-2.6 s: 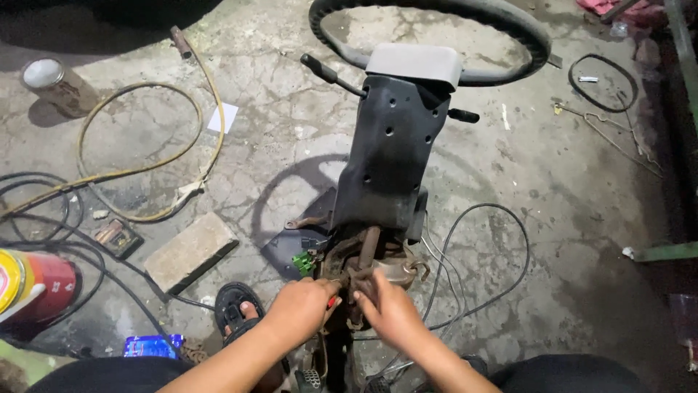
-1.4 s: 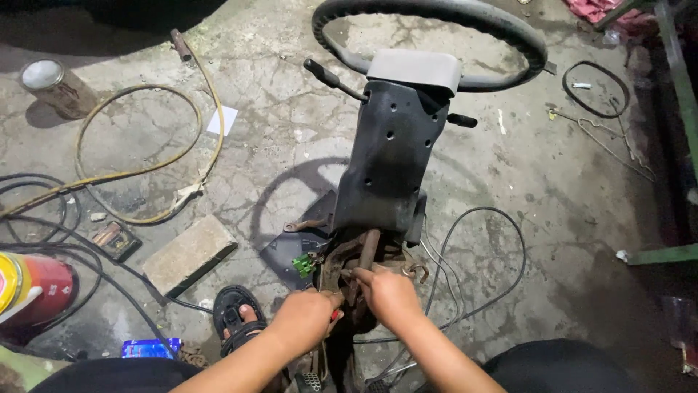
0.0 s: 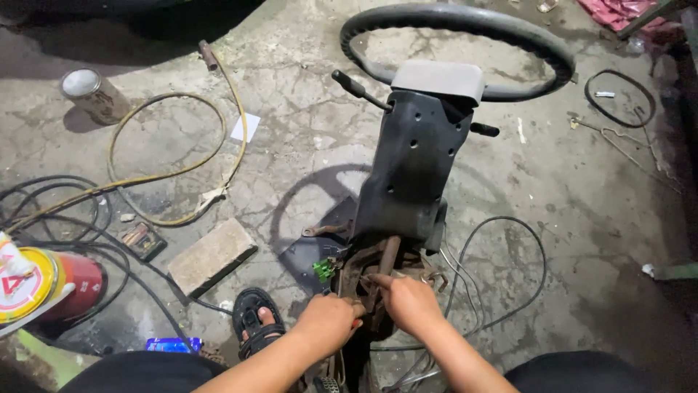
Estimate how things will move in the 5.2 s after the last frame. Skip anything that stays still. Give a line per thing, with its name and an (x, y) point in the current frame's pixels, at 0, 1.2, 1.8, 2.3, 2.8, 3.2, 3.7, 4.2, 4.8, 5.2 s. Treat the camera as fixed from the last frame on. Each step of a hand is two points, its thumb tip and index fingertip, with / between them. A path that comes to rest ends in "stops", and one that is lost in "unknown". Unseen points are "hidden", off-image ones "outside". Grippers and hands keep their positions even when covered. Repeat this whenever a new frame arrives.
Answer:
small red-handled tool: (356, 322) (350, 320) (350, 317) (349, 317) (348, 319) (350, 320) (347, 315) (348, 308) (356, 311) (353, 314)
folded reddish-brown sandpaper: (370, 279) (374, 283) (371, 285) (370, 280) (370, 292) (373, 299) (371, 300) (371, 310) (406, 276) (399, 281)
left hand: (359, 323)/(357, 316) (348, 318)/(355, 308) (352, 315)/(353, 306) (343, 316)/(354, 306) (350, 317)/(353, 311) (350, 318)/(354, 307) (347, 314)/(350, 304) (344, 309)/(346, 303) (336, 312)/(363, 297) (356, 313)/(357, 307)
right hand: (384, 286)/(371, 276) (391, 291)/(381, 284) (389, 290)/(375, 285) (384, 289)/(372, 278) (397, 298)/(370, 289) (394, 310)/(374, 303) (380, 312)/(363, 295) (386, 323)/(366, 310) (412, 285)/(412, 272) (394, 298)/(391, 283)

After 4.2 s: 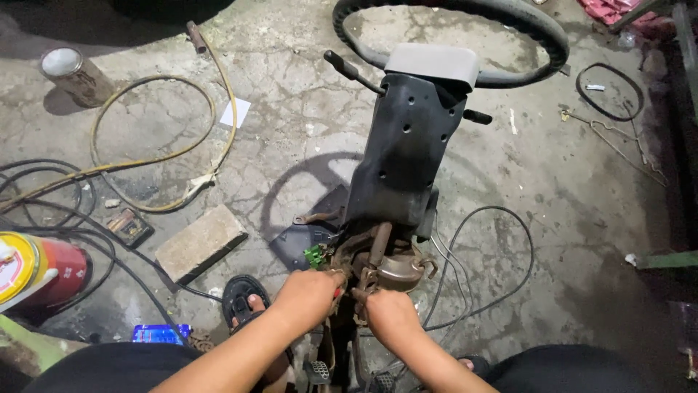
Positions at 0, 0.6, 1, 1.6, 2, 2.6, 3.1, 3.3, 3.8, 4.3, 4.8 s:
small red-handled tool: (337, 293) (345, 296) (342, 298) (347, 338) (342, 340) (338, 342) hidden hidden hidden hidden hidden
folded reddish-brown sandpaper: (360, 295) (395, 261) (388, 266) (387, 264) (359, 296) (370, 297) (378, 298) (371, 301) (373, 293) (368, 300) (371, 308)
left hand: (333, 294)/(336, 287) (325, 297)/(352, 282) (345, 297)/(346, 292) (350, 342)/(358, 332) (336, 341)/(339, 340) (341, 345)/(334, 341) (334, 337)/(344, 337) (331, 340)/(330, 342) (336, 351)/(331, 344) (328, 346)/(328, 342) (319, 343)/(327, 340)
right hand: (375, 308)/(355, 295) (400, 270)/(401, 257) (383, 282)/(380, 268) (383, 284)/(381, 271) (371, 308)/(353, 290) (382, 325)/(384, 330) (380, 321)/(382, 296) (357, 328)/(379, 292) (362, 314)/(376, 293) (356, 323)/(373, 298) (365, 320)/(378, 303)

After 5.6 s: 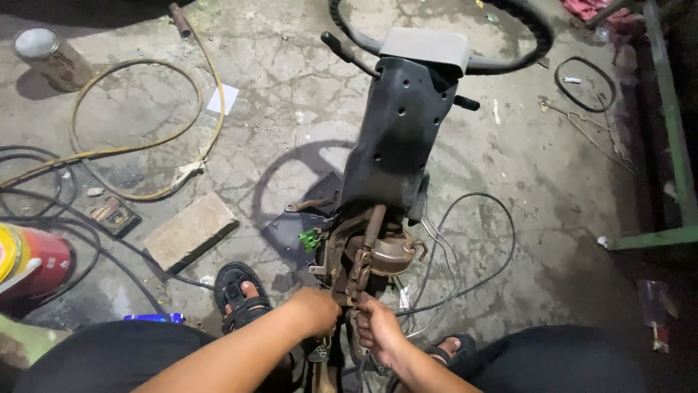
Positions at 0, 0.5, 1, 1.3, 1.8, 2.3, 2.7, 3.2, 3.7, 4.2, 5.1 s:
small red-handled tool: hidden hidden hidden hidden hidden hidden (338, 312) (366, 299) (388, 276) hidden hidden
folded reddish-brown sandpaper: (359, 299) (356, 298) (355, 298) (362, 290) (353, 284) (357, 295) (376, 277) (400, 254) (404, 253) (418, 254) (416, 254)
left hand: (325, 322)/(327, 320) (329, 326)/(329, 319) (327, 333)/(322, 323) (317, 325)/(317, 321) (318, 329)/(316, 321) (315, 320)/(318, 320) (331, 311)/(337, 307) (351, 294)/(373, 286) (377, 272)/(388, 264) (378, 275)/(394, 263) (382, 279)/(393, 270)
right hand: (364, 306)/(361, 306) (359, 301)/(351, 295) (368, 310)/(350, 293) (388, 304)/(354, 284) (368, 299)/(349, 279) (378, 306)/(370, 305) (407, 288)/(400, 293) (403, 270)/(394, 247) (410, 272)/(401, 251) (421, 271)/(415, 254) (414, 262)/(411, 260)

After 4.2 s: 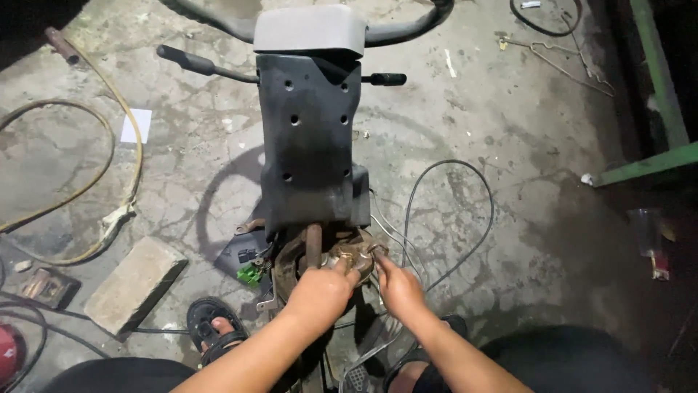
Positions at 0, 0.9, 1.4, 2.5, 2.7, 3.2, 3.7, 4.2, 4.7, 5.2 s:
folded reddish-brown sandpaper: (378, 254) (378, 254) (364, 255) (365, 243) (363, 251) (371, 263) (377, 255) (372, 260) (383, 244) (390, 251)
left hand: (335, 291)/(351, 273) (341, 294)/(352, 280) (349, 303)/(353, 286) (342, 309)/(348, 291) (343, 307)/(348, 292) stops
right hand: (384, 273)/(376, 254) (376, 264)/(374, 260) (365, 271)/(359, 255) (363, 258)/(364, 258) (361, 264)/(356, 247) (373, 282)/(371, 267) (380, 271)/(377, 260) (379, 276)/(367, 265) (384, 257)/(380, 235) (389, 257)/(388, 246)

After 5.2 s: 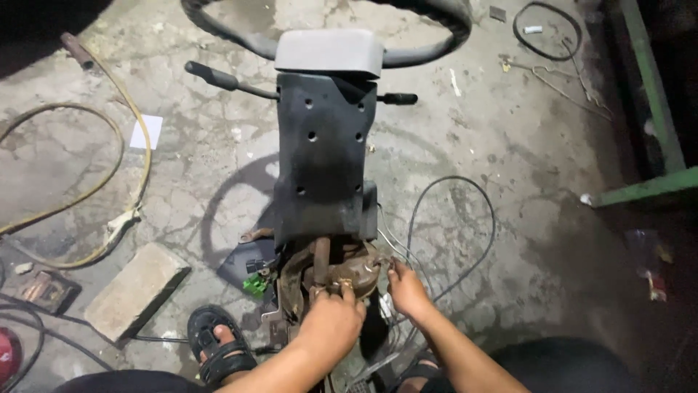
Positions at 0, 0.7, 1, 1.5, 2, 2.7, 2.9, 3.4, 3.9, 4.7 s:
folded reddish-brown sandpaper: (393, 264) (387, 254) (390, 257) (383, 253) (362, 273) (367, 266) (358, 272) (362, 270) (364, 265) (377, 289)
left hand: (351, 322)/(357, 303) (349, 320)/(355, 304) (351, 321)/(354, 304) (351, 320)/(355, 302) (351, 323)/(352, 310) (353, 322)/(353, 300) (331, 305)/(342, 289) (346, 321)/(350, 310) (354, 353)/(351, 341) (352, 325)/(366, 278)
right hand: (392, 270)/(391, 259) (385, 274)/(379, 259) (387, 269)/(386, 252) (384, 260)/(381, 245) (369, 305)/(361, 278) (381, 292)/(364, 262) (371, 296)/(356, 277) (373, 297)/(361, 264) (365, 281)/(357, 259) (369, 298)/(365, 283)

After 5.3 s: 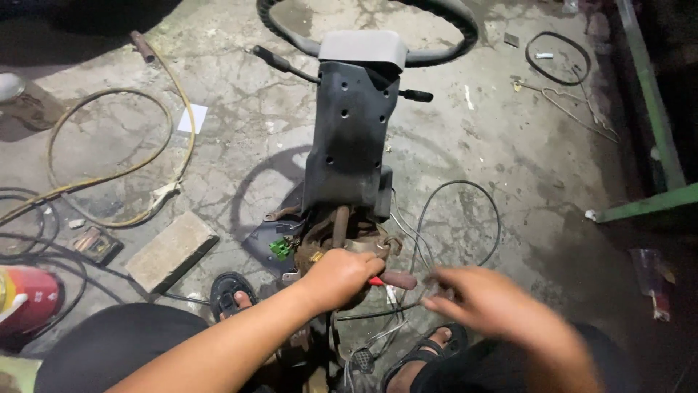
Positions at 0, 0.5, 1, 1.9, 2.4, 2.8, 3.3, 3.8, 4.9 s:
small red-handled tool: (375, 282) (374, 282) (373, 281) (361, 267) (349, 243) (348, 265) (352, 267) (331, 255) (353, 316)
folded reddish-brown sandpaper: (399, 281) (394, 284) (391, 283) (374, 260) (369, 264) (377, 251) (370, 267) (376, 236) (367, 252)
left hand: (377, 279)/(369, 273) (369, 282)/(363, 278) (363, 280)/(362, 278) (349, 276)/(358, 259) (368, 244)/(364, 228) (356, 263)/(358, 254) (354, 263)/(356, 261) (350, 252)/(349, 253) (349, 302)/(352, 292)
right hand: (425, 299)/(430, 282) (575, 302)/(563, 284) (603, 248)/(582, 221) (374, 273)/(370, 259) (369, 279)/(364, 259) (374, 255)/(374, 252) (366, 275)/(365, 263) (378, 252)/(376, 250) (371, 265)/(359, 253)

